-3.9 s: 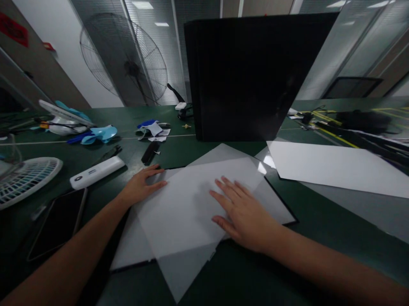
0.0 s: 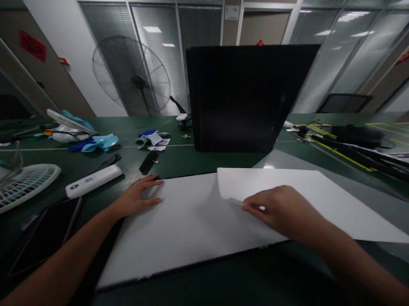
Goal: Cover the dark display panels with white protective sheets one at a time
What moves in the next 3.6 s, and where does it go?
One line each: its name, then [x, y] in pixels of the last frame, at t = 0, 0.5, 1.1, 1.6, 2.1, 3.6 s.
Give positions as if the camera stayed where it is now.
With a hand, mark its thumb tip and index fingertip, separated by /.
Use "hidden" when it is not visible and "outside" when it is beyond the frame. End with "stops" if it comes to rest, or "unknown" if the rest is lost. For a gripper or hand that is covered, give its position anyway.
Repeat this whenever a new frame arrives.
opaque white sheet: [300, 197] [220, 211] [207, 219] stops
glossy grey translucent film: [339, 183] [339, 183] [339, 183] [341, 201] [350, 208] [200, 216]
left hand: [161, 200]/[162, 182] [160, 203]/[162, 184] [157, 191]/[158, 183] [161, 192]/[158, 181] [160, 192]/[159, 182] [154, 190]/[158, 181]
right hand: [246, 207]/[244, 211] [207, 261]/[195, 223] [203, 262]/[203, 221] [266, 175]/[276, 164] [277, 176]/[284, 174] [201, 291]/[189, 233]

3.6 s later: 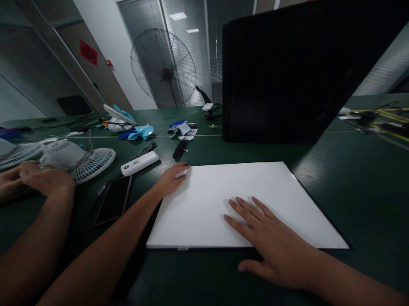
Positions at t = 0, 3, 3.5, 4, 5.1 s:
black-framed display panel: [242, 207] hidden hidden [326, 231] [247, 211]
left hand: [188, 175]/[190, 168] [196, 178]/[198, 168] [196, 178]/[198, 168] [185, 163]/[193, 163] [198, 183]/[201, 173]

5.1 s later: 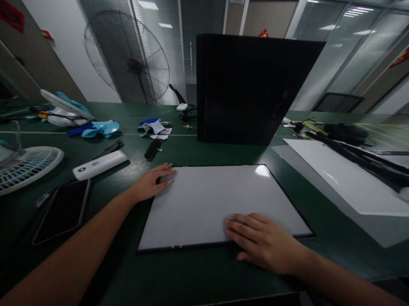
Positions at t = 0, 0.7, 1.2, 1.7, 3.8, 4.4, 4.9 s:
translucent frosted sheet: [342, 176] [347, 175] [335, 167] [228, 198] [219, 206] [219, 206] hidden
opaque white sheet: [342, 178] [342, 178] [342, 178] [342, 178] [375, 82] [217, 199] [222, 196]
left hand: [172, 182]/[175, 173] [175, 185]/[178, 174] [175, 184]/[177, 174] [174, 184]/[177, 175] [174, 183]/[176, 173] [155, 168]/[160, 173] [170, 181]/[174, 170]
right hand: [237, 256]/[226, 234] [309, 171]/[321, 170] [340, 163]/[346, 166] [233, 225]/[219, 215] [327, 150]/[321, 140] [234, 238]/[228, 228] unknown

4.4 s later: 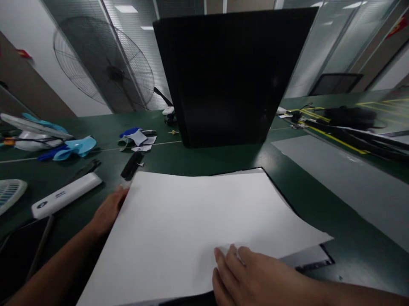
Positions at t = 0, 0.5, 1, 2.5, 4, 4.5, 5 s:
opaque white sheet: [201, 229] [207, 226] [212, 222] [207, 226] stops
glossy grey translucent film: [348, 183] [348, 183] [348, 183] [356, 178] [213, 224] stops
left hand: [126, 193]/[140, 194] [149, 204]/[155, 189] [152, 205]/[151, 186] [143, 218]/[148, 189] outside/[127, 254] outside/[120, 249] outside/[121, 250]

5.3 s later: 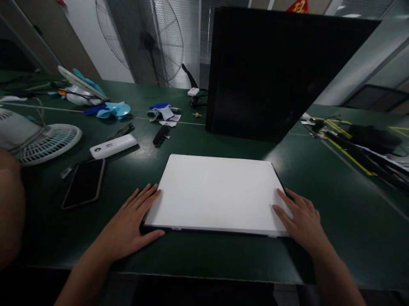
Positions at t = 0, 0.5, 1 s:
left hand: [162, 230]/[161, 191] [161, 229]/[165, 196] [166, 229]/[169, 218]
right hand: [278, 206]/[279, 192] [262, 229]/[265, 200] [259, 237]/[251, 226]

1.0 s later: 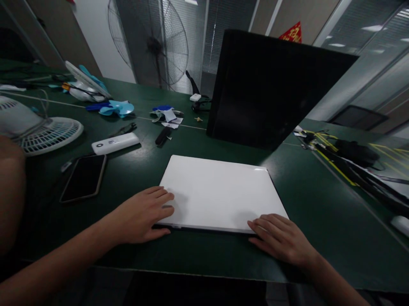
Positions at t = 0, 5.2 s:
opaque white sheet: [220, 191] [334, 192]
glossy grey translucent film: [220, 191] [330, 209]
left hand: [167, 227]/[170, 215] [179, 176]/[183, 166]

